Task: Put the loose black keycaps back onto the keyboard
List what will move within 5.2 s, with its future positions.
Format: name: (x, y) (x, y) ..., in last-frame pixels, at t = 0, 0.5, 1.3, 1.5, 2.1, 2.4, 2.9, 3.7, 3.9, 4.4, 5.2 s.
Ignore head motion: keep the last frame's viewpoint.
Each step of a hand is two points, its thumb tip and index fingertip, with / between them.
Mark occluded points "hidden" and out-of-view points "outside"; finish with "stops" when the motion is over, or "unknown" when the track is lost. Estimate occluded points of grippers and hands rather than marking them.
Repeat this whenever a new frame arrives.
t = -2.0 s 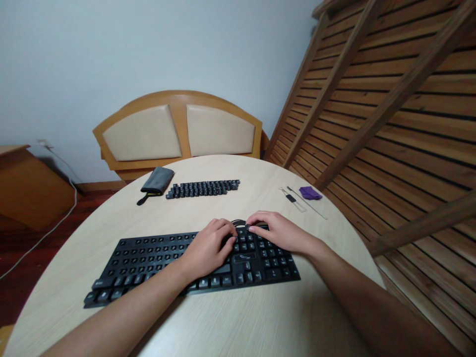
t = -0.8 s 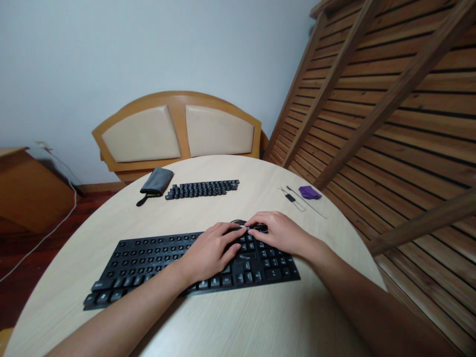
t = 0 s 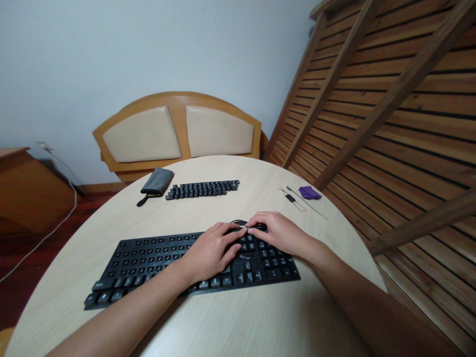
small black keycap: (234, 181) (234, 181) (234, 181) (234, 181) (234, 181) (234, 181) (234, 181) (234, 181) (234, 181) (234, 181) (244, 192)
right hand: (249, 229)/(247, 229) (249, 230)/(246, 230) (250, 230)/(247, 232) (249, 230)/(247, 232) (250, 230)/(247, 231) (256, 219)/(252, 219) (258, 213)/(253, 210) (244, 193)/(233, 179) stops

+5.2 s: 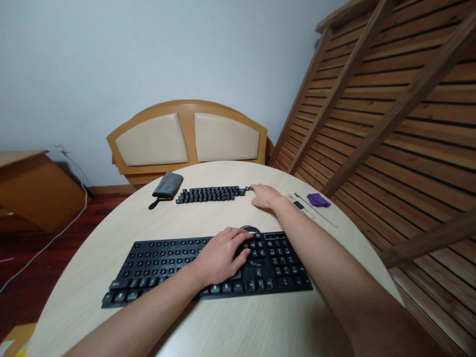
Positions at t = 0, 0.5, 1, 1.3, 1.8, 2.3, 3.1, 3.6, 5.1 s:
small black keycap: (252, 198) (260, 206) (258, 225) (252, 231) (249, 232) stops

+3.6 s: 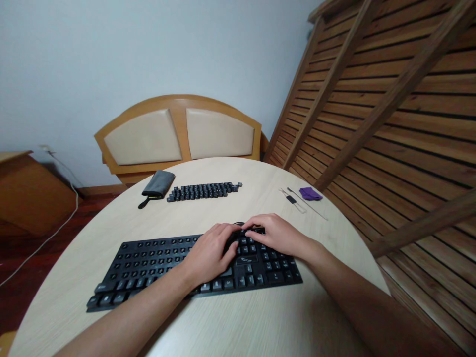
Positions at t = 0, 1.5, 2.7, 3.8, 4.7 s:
small black keycap: (240, 184) (240, 184) (240, 184) (252, 208) (239, 226)
right hand: (247, 233)/(240, 230) (245, 234)/(243, 237) (250, 204)/(249, 191) (253, 212)/(251, 209) (242, 229)/(239, 227)

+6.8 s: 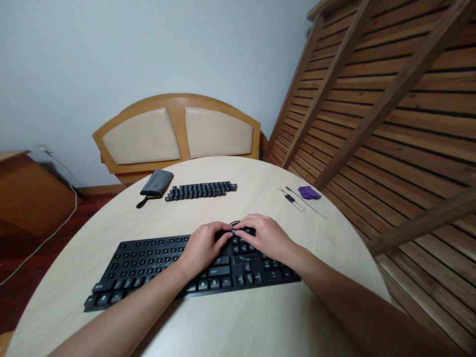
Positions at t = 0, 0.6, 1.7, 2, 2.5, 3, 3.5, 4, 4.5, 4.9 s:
black keyboard: (199, 264) (199, 264) (199, 264) (204, 259) (233, 237) (234, 236) (239, 244) (249, 246) (255, 244) (256, 232)
purple cloth: (309, 192) (309, 192) (309, 192) (309, 192) (309, 192) (309, 192) (309, 192) (309, 192) (306, 189) (289, 181)
wire keycap puller with black handle: (292, 200) (292, 200) (292, 200) (292, 200) (292, 200) (292, 200) (292, 200) (292, 200) (292, 200) (277, 185)
left hand: (231, 234)/(235, 231) (230, 235)/(233, 232) (229, 232)/(234, 232) (232, 232)/(234, 226) (244, 258)/(236, 228) (243, 261)/(238, 227) (248, 268)/(245, 235) (249, 273)/(254, 249) (250, 270)/(256, 246) (253, 264)/(259, 241)
right hand: (236, 232)/(233, 230) (237, 232)/(233, 231) (251, 232)/(245, 229) (253, 229)/(249, 229) (272, 211)/(271, 212) (273, 202)/(272, 209) (264, 208)/(272, 212) (280, 207)/(279, 211) (292, 200)/(295, 191) (277, 189)/(279, 185)

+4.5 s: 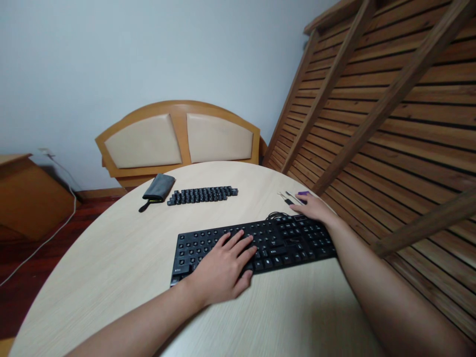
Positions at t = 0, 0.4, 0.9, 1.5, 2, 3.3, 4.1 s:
black keyboard: (257, 247) (258, 235) stops
wide black keycap: (171, 203) (171, 203) (171, 203) (170, 203) (169, 203) (187, 241) (187, 242)
purple cloth: (305, 194) (288, 186) (284, 185) stops
wire keycap puller with black handle: (289, 202) (278, 191) (275, 190) stops
left hand: (252, 273)/(257, 250) (255, 268)/(260, 245) (259, 260)/(258, 238) (172, 208)/(173, 199) (170, 208)/(170, 202) (190, 243)/(189, 246) (190, 242)/(188, 246)
right hand: (291, 205)/(295, 196) (277, 193)/(279, 189) (259, 191)/(262, 180) (237, 222)/(239, 212) (239, 223)/(241, 213) (232, 233)/(226, 228) (232, 234)/(225, 230)

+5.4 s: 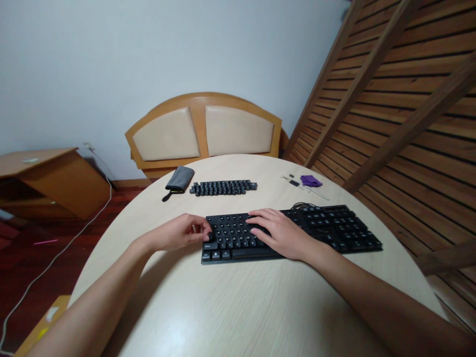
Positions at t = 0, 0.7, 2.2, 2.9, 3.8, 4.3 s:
small black keycap: (193, 190) (193, 190) (193, 190) (196, 190) (201, 208) (219, 235)
left hand: (210, 238)/(207, 240) (211, 239)/(212, 239) (213, 242)/(210, 244) (202, 207)/(199, 189) (202, 210)/(203, 208) (219, 238)/(220, 237)
right hand: (252, 230)/(245, 225) (252, 230)/(246, 224) (252, 231)/(246, 225) (252, 230)/(246, 224) (253, 231)/(246, 225) (240, 257)/(231, 241)

